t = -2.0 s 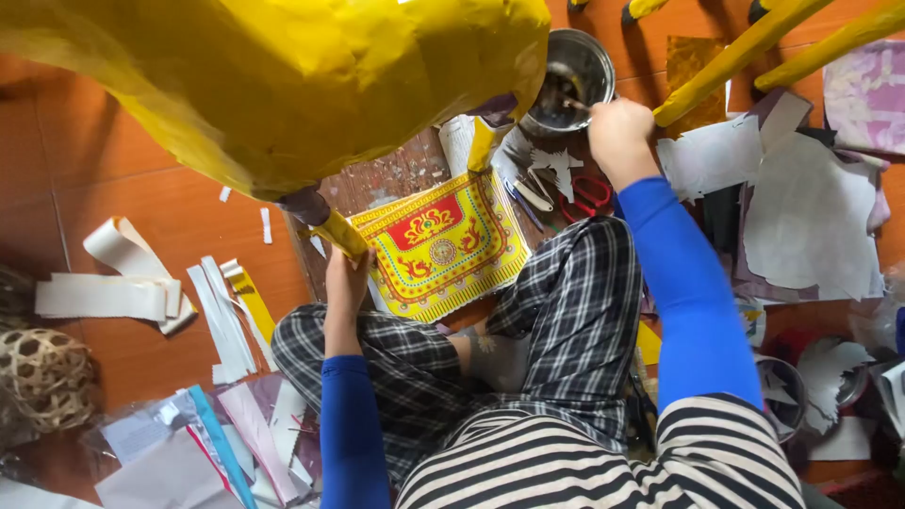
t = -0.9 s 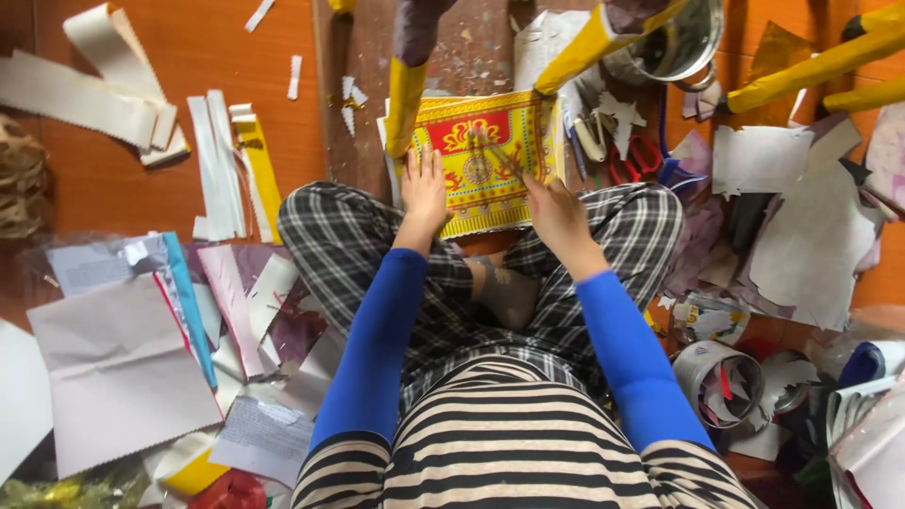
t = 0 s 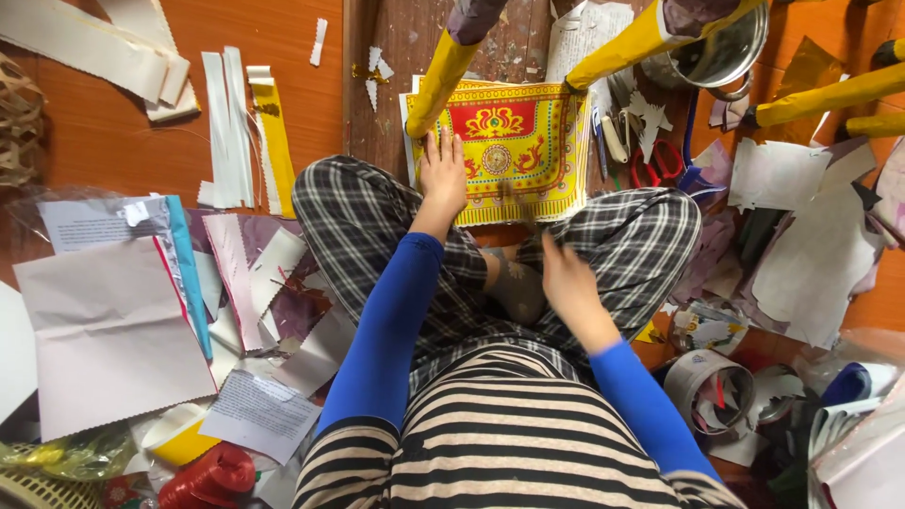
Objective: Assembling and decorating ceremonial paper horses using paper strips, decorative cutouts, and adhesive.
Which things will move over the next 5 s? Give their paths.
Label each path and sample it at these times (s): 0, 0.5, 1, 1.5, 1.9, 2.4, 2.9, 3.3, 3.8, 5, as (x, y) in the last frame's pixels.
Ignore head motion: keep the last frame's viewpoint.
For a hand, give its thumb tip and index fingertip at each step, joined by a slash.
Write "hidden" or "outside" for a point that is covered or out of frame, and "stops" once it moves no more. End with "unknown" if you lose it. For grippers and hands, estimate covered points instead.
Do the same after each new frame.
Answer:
pair of glue chopsticks: (532, 218) (511, 141) (646, 87) (637, 84) stops
white fringed paper strip: (232, 124) (232, 124) (232, 124) (232, 124) (232, 124) (195, 144) (72, 77) outside outside hidden
left hand: (457, 184)/(456, 134) (451, 184)/(455, 140) (311, 203)/(307, 197) (185, 261)/(194, 259) (158, 99)/(136, 87) (163, 88)/(159, 94) (11, 76)/outside outside unknown
right hand: (548, 261)/(547, 234) (534, 188)/(532, 157) (650, 131)/(648, 106) (709, 126)/(722, 110) (636, 196)/(644, 191) (633, 177)/(636, 176) (623, 184)/(623, 182) (611, 188)/(608, 184) (611, 185)/(611, 179) (624, 184)/(624, 177)

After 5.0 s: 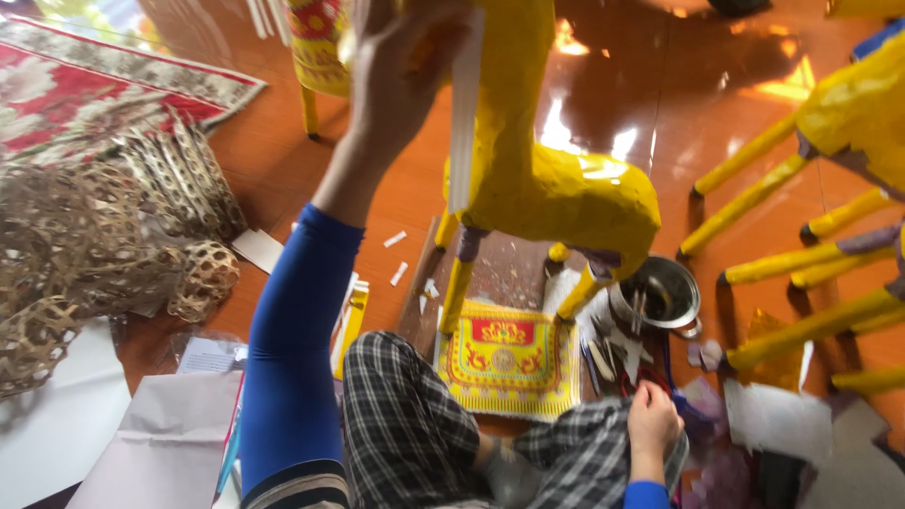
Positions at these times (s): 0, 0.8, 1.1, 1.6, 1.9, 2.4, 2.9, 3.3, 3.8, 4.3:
pair of glue chopsticks: (638, 311) (638, 311) (638, 311) (638, 311) (638, 311) (638, 311) (638, 311) (665, 307) (675, 314) (680, 296)
white fringed paper strip: (464, 113) hidden hidden hidden (500, 104) stops
left hand: (462, 36)/(454, 14) (489, 431)/(498, 430) (493, 415)/(498, 413) (488, 421)/(482, 418) (497, 409)/(495, 407) (522, 399)/(531, 400) (518, 407)/(528, 405) (527, 405)/(537, 404) (525, 408)/(527, 409) (522, 406)/(528, 404)
right hand: (644, 384)/(645, 381) (663, 390)/(660, 390) outside outside outside (612, 422)/(607, 416) (626, 328)/(649, 317) (670, 333)/(670, 331) (688, 333)/(685, 334) (691, 329)/(689, 333)

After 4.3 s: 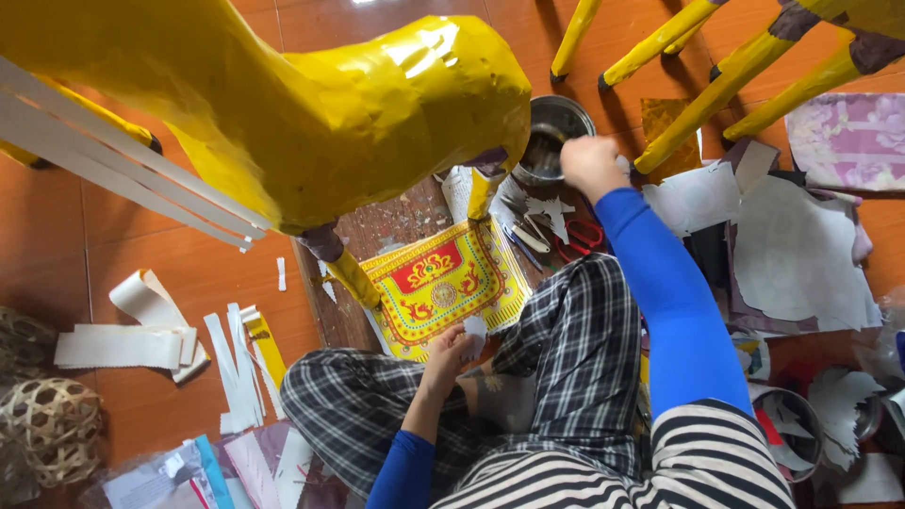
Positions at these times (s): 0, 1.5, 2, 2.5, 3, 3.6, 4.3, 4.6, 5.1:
pair of glue chopsticks: (553, 137) (452, 349) (507, 314) (538, 183) stops
dragon head paper cutout: (474, 332) (405, 310) (431, 310) (432, 311) (363, 320) outside outside outside hidden
left hand: (470, 335)/(474, 327) (412, 335)/(402, 297) (426, 333)/(421, 293) (418, 336)/(420, 290) (344, 330)/(323, 273) outside unknown
right hand: (576, 164)/(576, 167) (507, 387)/(491, 359) (528, 351)/(517, 322) (545, 218)/(551, 176) (377, 323)/(354, 321) outside unknown

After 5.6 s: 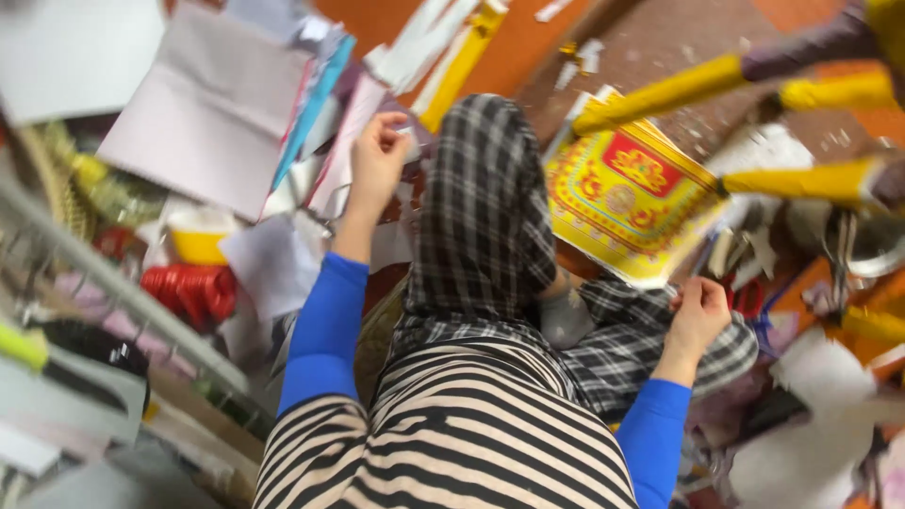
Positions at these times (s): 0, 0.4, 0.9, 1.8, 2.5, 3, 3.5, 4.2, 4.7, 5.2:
purple paper cutout: hidden hidden (736, 379) (763, 418) (598, 214) (599, 216) (605, 214) (611, 217) (625, 230) (635, 225)
yellow and red paper saddle sheet: (626, 195) (626, 195) (626, 195) (626, 195) (626, 195) (626, 195) (626, 195) (626, 195) (624, 230) (621, 231)
left hand: (410, 139)/(406, 121) (571, 228)/(575, 217) (559, 233)/(560, 221) (572, 242)/(576, 232) (598, 160)/(605, 166) (609, 212)/(628, 184) (605, 213)/(628, 182) (550, 244)/(560, 239) (554, 195)/(564, 189) (548, 181)/(547, 170)
right hand: (696, 277)/(692, 279) (757, 366)/(750, 367) (718, 381)/(717, 385) (764, 416)/(776, 417) (598, 233)/(595, 226) (597, 225)/(594, 220) (572, 259)/(589, 234) (566, 259)/(566, 259) (570, 263)/(572, 269) (605, 239)/(610, 232)

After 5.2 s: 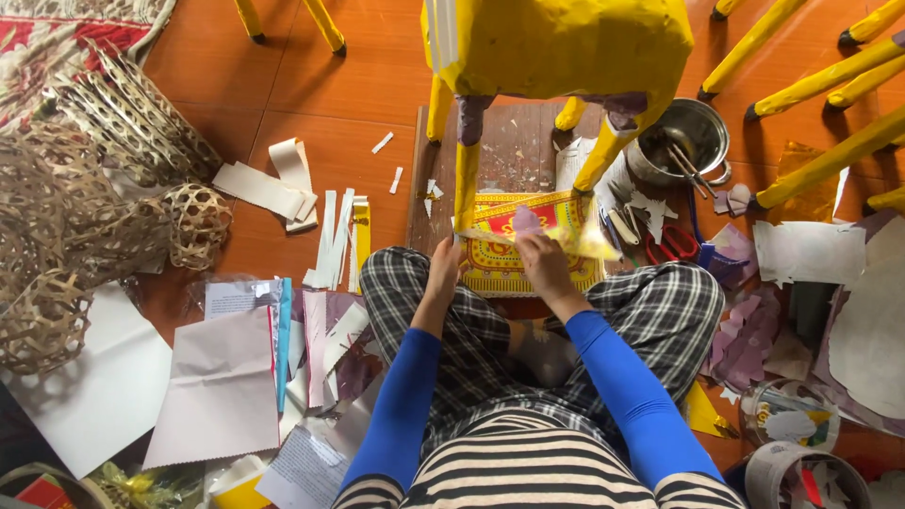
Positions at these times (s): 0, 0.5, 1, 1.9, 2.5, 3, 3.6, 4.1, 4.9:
purple paper cutout: (526, 223) (521, 295) (540, 225) (549, 135) (559, 143) (548, 149) (550, 155) (550, 147) (542, 147)
yellow and red paper saddle sheet: (532, 236) (528, 298) (539, 233) (551, 134) (553, 136) (547, 143) (550, 149) (549, 141) (540, 140)
left hand: (457, 239)/(457, 234) (479, 247)/(479, 238) (469, 163)/(485, 164) (479, 93)/(469, 102) (631, 83)/(632, 55) (642, 31)/outside (645, 34)/outside (650, 32)/outside (644, 27)/outside
right hand: (515, 245)/(515, 239) (497, 340)/(496, 320) (648, 221)/(642, 206) (693, 69)/(680, 81) (701, 64)/(686, 80) (697, 65)/(683, 83) (643, 168)/(641, 157) (694, 93)/(692, 85) (687, 50)/(686, 48)

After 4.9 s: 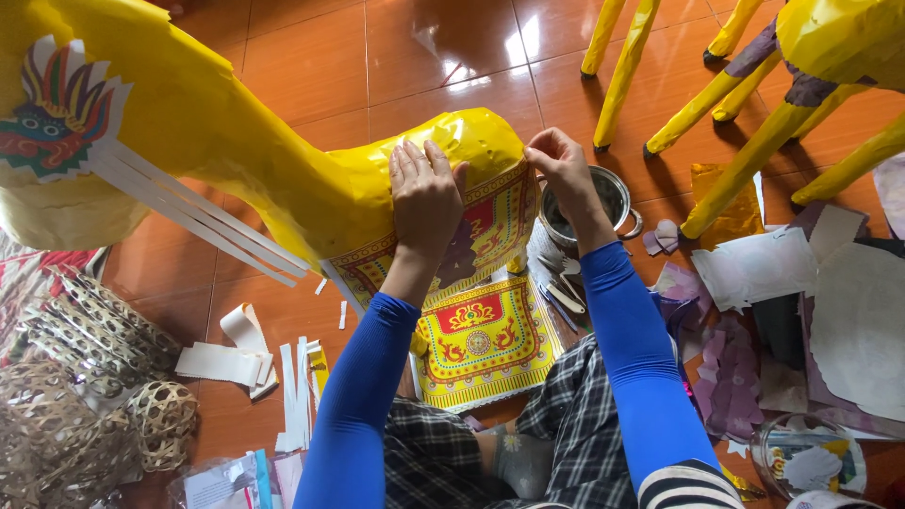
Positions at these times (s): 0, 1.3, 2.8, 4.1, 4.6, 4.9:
crimson paper strip with pale back: hidden hidden hidden (374, 450) (413, 425) (435, 397)
bundle of pale pink paper strips: (303, 499) (303, 499) (303, 499) (376, 494) outside outside
left hand: (465, 161)/(425, 141) (347, 273)/(241, 247) outside (378, 469)/(358, 441) outside (393, 475)/(354, 442)
right hand: (526, 152)/(527, 149) (605, 316)/(590, 303) (570, 292)/(569, 262) (381, 454)/(377, 443) (413, 417)/(412, 401) (434, 397)/(438, 384)

